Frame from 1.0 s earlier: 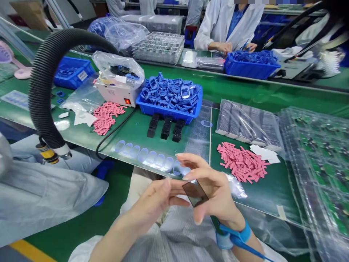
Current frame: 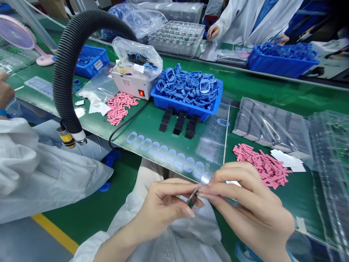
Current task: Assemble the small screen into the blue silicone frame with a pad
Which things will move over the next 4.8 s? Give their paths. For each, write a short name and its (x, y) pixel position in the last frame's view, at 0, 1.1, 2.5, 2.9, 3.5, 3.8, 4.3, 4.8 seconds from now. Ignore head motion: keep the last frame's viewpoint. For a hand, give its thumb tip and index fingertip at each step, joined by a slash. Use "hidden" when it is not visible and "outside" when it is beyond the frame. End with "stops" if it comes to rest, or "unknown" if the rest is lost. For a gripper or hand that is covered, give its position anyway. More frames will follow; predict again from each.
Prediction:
small dark screen: (193, 198) (179, 187) (222, 208) (212, 228) (180, 202) (183, 200) (192, 201) (198, 223)
left hand: (199, 212)/(203, 187) (181, 194)/(186, 179) (223, 236)/(213, 186) (207, 210)/(228, 225) (178, 203)/(187, 187) (182, 203)/(190, 185) (192, 205)/(197, 188) (190, 202)/(202, 182)
right hand: (210, 183)/(203, 191) (200, 195)/(194, 202) (239, 223)/(222, 193) (228, 236)/(203, 215) (196, 188)/(191, 192) (196, 188)/(192, 190) (203, 189)/(200, 196) (210, 234)/(197, 201)

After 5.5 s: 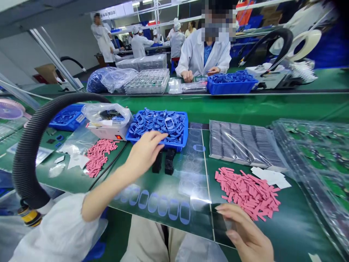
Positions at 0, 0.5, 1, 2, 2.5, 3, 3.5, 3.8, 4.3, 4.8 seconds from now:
small dark screen: (224, 224) (228, 216) (234, 218) (243, 260) outside outside outside outside (174, 259) (166, 230)
blue silicone frame: hidden hidden hidden (207, 228) outside outside outside outside (174, 259) (166, 230)
left hand: (162, 145)/(168, 137) (167, 123)/(165, 124) (166, 120)/(169, 117) (207, 238)/(203, 239) outside/(193, 241) (164, 261)/(185, 260) (144, 224)/outside (139, 230)/outside (146, 254)/(181, 226) (158, 228)/(169, 212)
right hand: (228, 231)/(221, 216) (233, 229)/(223, 213) (238, 229)/(225, 212) outside/(242, 240) outside outside outside outside outside/(177, 245) (260, 173)/(264, 173)

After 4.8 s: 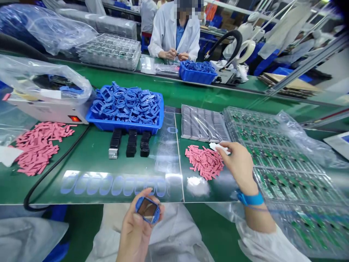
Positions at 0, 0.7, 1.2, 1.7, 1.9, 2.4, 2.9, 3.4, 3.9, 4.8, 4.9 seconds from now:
small dark screen: (147, 210) (153, 222) outside outside outside outside outside outside outside outside (19, 256)
blue silicone frame: (148, 210) (153, 222) outside outside outside outside outside outside outside outside (19, 256)
white pad: hidden (219, 151) (161, 216) (164, 249) (166, 253) (169, 240) (161, 238) outside (7, 248) outside outside
left hand: (140, 211)/(149, 192) (142, 223)/(159, 207) outside/(162, 246) outside outside (144, 261)/(171, 250) outside unknown
right hand: (217, 146)/(218, 146) (219, 146)/(219, 142) (177, 232)/(164, 231) (165, 257)/(151, 239) outside/(154, 241) (198, 211)/(197, 218) (175, 231)/(168, 236) outside (8, 244)/outside outside outside

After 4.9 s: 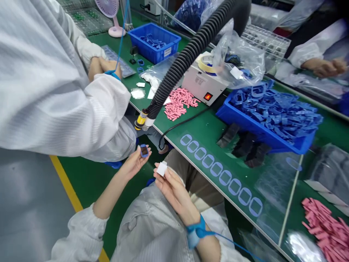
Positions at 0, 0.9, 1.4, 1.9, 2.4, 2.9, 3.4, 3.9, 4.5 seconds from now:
small dark screen: (144, 151) outside outside outside hidden hidden hidden hidden hidden
blue silicone frame: (144, 151) outside outside outside outside (294, 248) (338, 261) outside outside
white pad: (162, 169) outside outside outside outside (294, 247) (338, 260) outside outside
small pink strip: hidden hidden hidden hidden hidden (320, 227) (335, 251) outside outside
left hand: (141, 146)/(149, 147) outside/(317, 239) outside/(328, 244) outside outside/(337, 258) (290, 240)/(287, 232) (331, 248)/(333, 245) outside outside
right hand: (165, 170)/(160, 165) outside outside outside outside (320, 227)/(326, 227) outside outside outside

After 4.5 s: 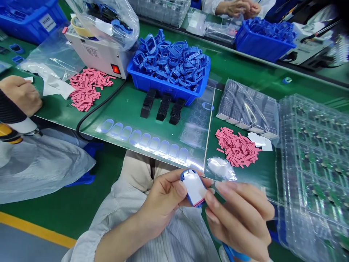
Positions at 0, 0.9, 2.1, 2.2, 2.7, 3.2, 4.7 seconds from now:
small dark screen: hidden hidden (180, 184) (171, 183) (161, 177) (187, 169) hidden
blue silicone frame: (194, 188) (187, 186) (180, 184) (171, 183) (161, 177) (187, 169) (187, 183)
white pad: (194, 187) (184, 187) hidden hidden hidden hidden hidden
small pink strip: (200, 202) (197, 187) hidden hidden hidden hidden hidden
left hand: (188, 185)/(202, 176) (186, 212)/(204, 195) (175, 175)/(186, 175) (167, 173)/(176, 173) (155, 169)/(164, 168) (185, 161)/(192, 159) (185, 186)/(192, 176)
right hand: (204, 201)/(201, 196) (190, 194)/(194, 183) (186, 200)/(190, 168) (205, 172)/(208, 156) (185, 161)/(199, 127) (198, 210)/(191, 197) (197, 182)/(195, 166)

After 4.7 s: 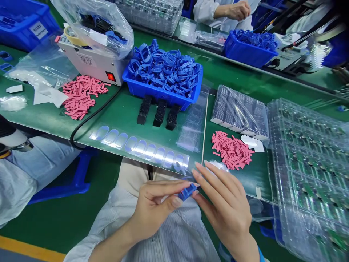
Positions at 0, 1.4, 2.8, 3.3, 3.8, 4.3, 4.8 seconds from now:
small dark screen: hidden hidden (50, 172) (32, 186) (110, 196) (175, 195) (192, 189)
blue silicone frame: (187, 192) hidden (50, 172) (32, 186) (110, 196) (175, 195) (192, 189)
blue-rimmed oval cover: hidden (286, 179) (69, 165) (59, 173) (128, 206) (212, 200) (239, 201)
left hand: (186, 196)/(191, 184) (232, 93)/(234, 91) (45, 171)/(52, 167) (25, 187)/(32, 180) (97, 190)/(121, 182) (164, 187)/(181, 181) (183, 182)/(200, 177)
right hand: (196, 189)/(194, 173) (277, 186)/(265, 168) (72, 165)/(67, 168) (66, 170)/(58, 176) (162, 189)/(140, 188) (222, 188)/(195, 186) (243, 191)/(222, 184)

